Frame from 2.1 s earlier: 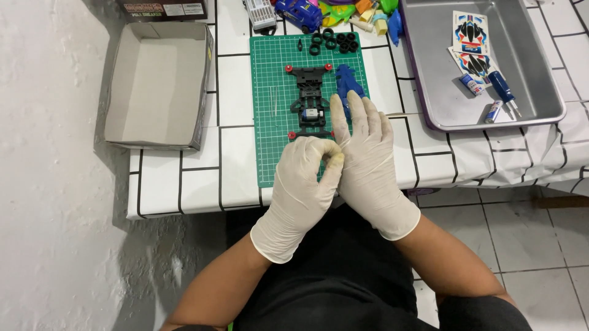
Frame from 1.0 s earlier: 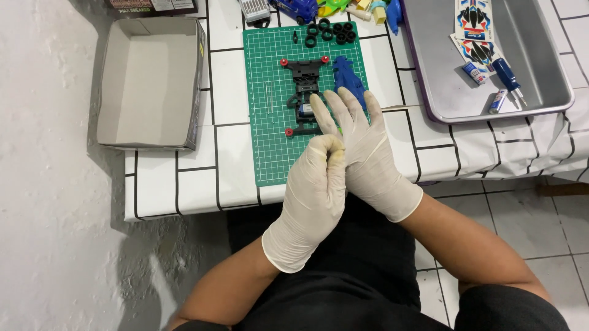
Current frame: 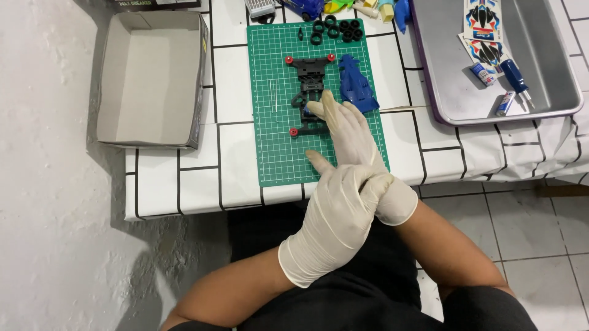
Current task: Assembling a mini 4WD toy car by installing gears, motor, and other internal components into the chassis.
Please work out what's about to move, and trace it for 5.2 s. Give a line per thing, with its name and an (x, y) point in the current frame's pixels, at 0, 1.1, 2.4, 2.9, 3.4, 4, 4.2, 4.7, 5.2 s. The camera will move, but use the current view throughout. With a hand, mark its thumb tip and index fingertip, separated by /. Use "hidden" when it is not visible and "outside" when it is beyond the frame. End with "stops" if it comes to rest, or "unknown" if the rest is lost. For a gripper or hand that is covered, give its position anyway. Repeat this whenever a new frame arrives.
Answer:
left hand: (378, 178)/(377, 175) (373, 163)/(377, 157) (376, 170)/(395, 169) (378, 229)/(384, 207) (273, 119)/(277, 110) (273, 111)/(277, 111) (286, 133)/(284, 127) (307, 167)/(302, 151) (286, 150)/(277, 133)
right hand: (307, 149)/(327, 93) (447, 150)/(368, 89) (472, 140)/(385, 89) (446, 112)/(376, 83) (390, 94)/(393, 100) (362, 112)/(370, 116) (340, 130)/(345, 123) (306, 169)/(307, 165) (310, 147)/(308, 144)

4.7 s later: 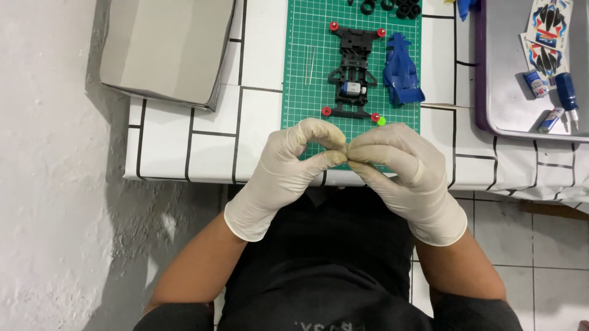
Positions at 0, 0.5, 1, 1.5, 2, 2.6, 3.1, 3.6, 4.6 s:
left hand: (348, 156)/(347, 137) (320, 130)/(315, 110) (322, 120)/(315, 114) (323, 114)/(317, 113) (327, 109)/(318, 108) (328, 107)/(316, 109) (326, 113)/(320, 106) stops
right hand: (346, 158)/(350, 153) (351, 133)/(352, 130) (326, 107)/(328, 106) (331, 110)/(328, 107) (332, 106)/(328, 104) (331, 108)/(327, 104) (330, 107)/(328, 106) (329, 112)/(329, 102) (326, 106)/(329, 104)

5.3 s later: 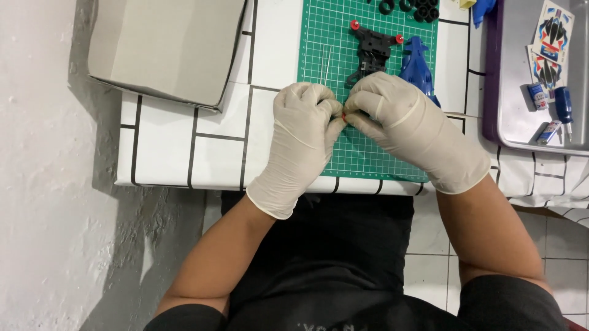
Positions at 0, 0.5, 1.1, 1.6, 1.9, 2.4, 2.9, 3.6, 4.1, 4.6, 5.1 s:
black toy car chassis with red rollers: (370, 67) (375, 66) (376, 66) (376, 65) (374, 78) (382, 79) (376, 72) (376, 69) (376, 70) (378, 68) (362, 67)
blue toy car body shell: (418, 70) (418, 70) (418, 70) (418, 70) (418, 70) (413, 84) (410, 87) (414, 81) (414, 81) (452, 57) (376, 74)
left hand: (345, 117)/(339, 114) (346, 117)/(340, 114) (346, 115)/(341, 113) (347, 115)/(340, 113) (343, 115)/(337, 114) (372, 129)/(390, 56) (374, 116)/(389, 50) (374, 102)/(378, 65) (376, 96)/(380, 60) (347, 31)/(368, 5) (358, 40)/(365, 13)
right hand: (345, 113)/(350, 111) (348, 116)/(348, 111) (350, 112)/(352, 111) (346, 113)/(351, 112) (408, 89)/(404, 71) (408, 118)/(433, 61) (402, 126)/(417, 71) (418, 110)/(426, 63) (419, 108)/(428, 61) (449, 96)/(490, 25) (376, 102)/(394, 52)

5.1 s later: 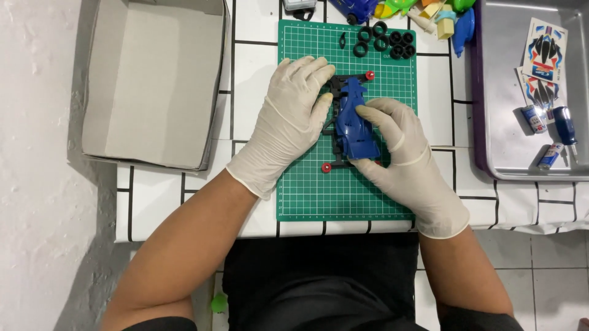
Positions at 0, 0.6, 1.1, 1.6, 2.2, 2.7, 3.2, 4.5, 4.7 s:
black toy car chassis with red rollers: (337, 118) (336, 120) (334, 122) (335, 124) (339, 117) (339, 123) (343, 134) (341, 134) (340, 102)
blue toy car body shell: (353, 121) (352, 120) (353, 121) (351, 120) (361, 117) (359, 132) (362, 138) (362, 134) (358, 109)
left hand: (330, 94)/(334, 69) (339, 99)/(335, 67) (336, 95)/(337, 69) (334, 96)/(335, 72) (347, 86)/(335, 30) (354, 100)/(373, 66) (358, 111)/(377, 79) (359, 117)/(372, 77) (370, 117)/(356, 59)
right hand: (352, 153)/(361, 109) (351, 152)/(356, 107) (352, 151)/(356, 107) (349, 154)/(351, 109) (355, 151)/(370, 116) (350, 158)/(374, 125) (349, 164)/(376, 135) (347, 155)/(380, 127) (348, 143)/(375, 103)

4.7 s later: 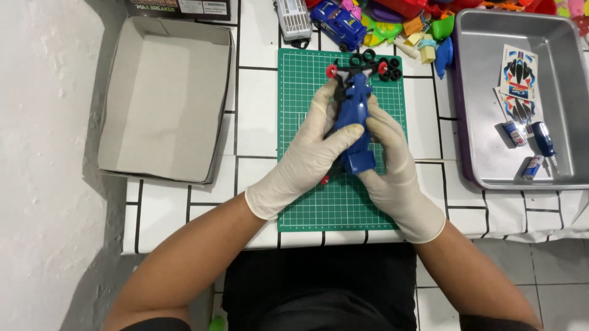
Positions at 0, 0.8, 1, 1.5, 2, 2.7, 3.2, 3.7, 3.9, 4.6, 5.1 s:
black toy car chassis with red rollers: (337, 118) (324, 95) (323, 96) (325, 98) (305, 76) (301, 73) (296, 72) (298, 76) (300, 80) (303, 87) (303, 87)
blue toy car body shell: (353, 124) (333, 83) (333, 85) (333, 82) (306, 65) (300, 62) (295, 60) (296, 65) (299, 68) (306, 75) (307, 75)
small black body clip: (337, 64) (337, 64) (337, 64) (337, 64) (337, 64) (338, 67) (321, 103) (313, 105) (314, 105) (319, 105) hidden
left hand: (365, 130)/(350, 80) (325, 70)/(326, 55) (323, 71)/(327, 59) (337, 81)/(324, 54) (304, 61)/(301, 32) (297, 60)/(292, 34) (292, 51)/(285, 41) (291, 54)/(286, 52) (295, 57)/(289, 50) (304, 64)/(300, 61) (305, 64)/(301, 62)
right hand: (346, 154)/(368, 118) (354, 115)/(347, 90) (352, 112)/(346, 90) (349, 113)/(346, 87) (377, 99)/(374, 102) (337, 68)/(340, 66) (325, 92)/(329, 102) (317, 100)/(320, 106) (321, 97)/(323, 103) (321, 104)/(325, 108) (329, 95)/(327, 96)

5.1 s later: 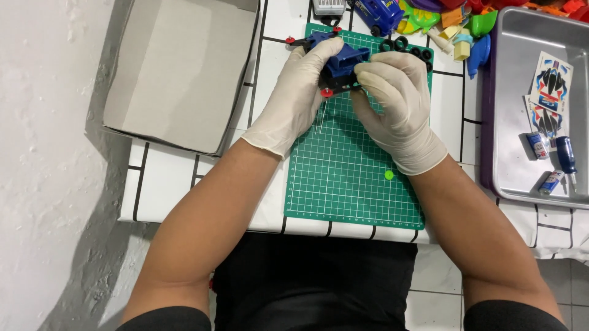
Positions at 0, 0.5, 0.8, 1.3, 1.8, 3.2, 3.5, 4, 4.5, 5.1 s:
black toy car chassis with red rollers: (332, 67) (333, 69) (334, 68) (336, 69) (334, 67) (322, 57) (326, 58) (348, 72) (345, 69) (362, 97)
blue toy car body shell: (339, 54) (339, 54) (340, 54) (341, 55) (339, 55) (323, 42) (329, 45) (354, 60) (384, 47) (413, 109)
small black body clip: hidden hidden hidden hidden hidden (361, 77) (361, 90) hidden hidden hidden
left hand: (340, 40)/(333, 41) (340, 41)/(330, 37) (344, 41)/(330, 36) (343, 41)/(331, 37) (342, 41)/(328, 36) (324, 30)/(308, 26) (331, 32)/(314, 28) (360, 47)/(345, 27) (329, 34)/(322, 17) (365, 79)/(370, 58)
right hand: (361, 77)/(363, 76) (356, 71)/(357, 69) (355, 77)/(361, 75) (361, 74)/(352, 76) (361, 73)/(352, 78) (376, 74)/(367, 80) (386, 86)/(378, 75) (371, 88)/(378, 75) (405, 76)/(415, 70) (424, 140)/(435, 138)

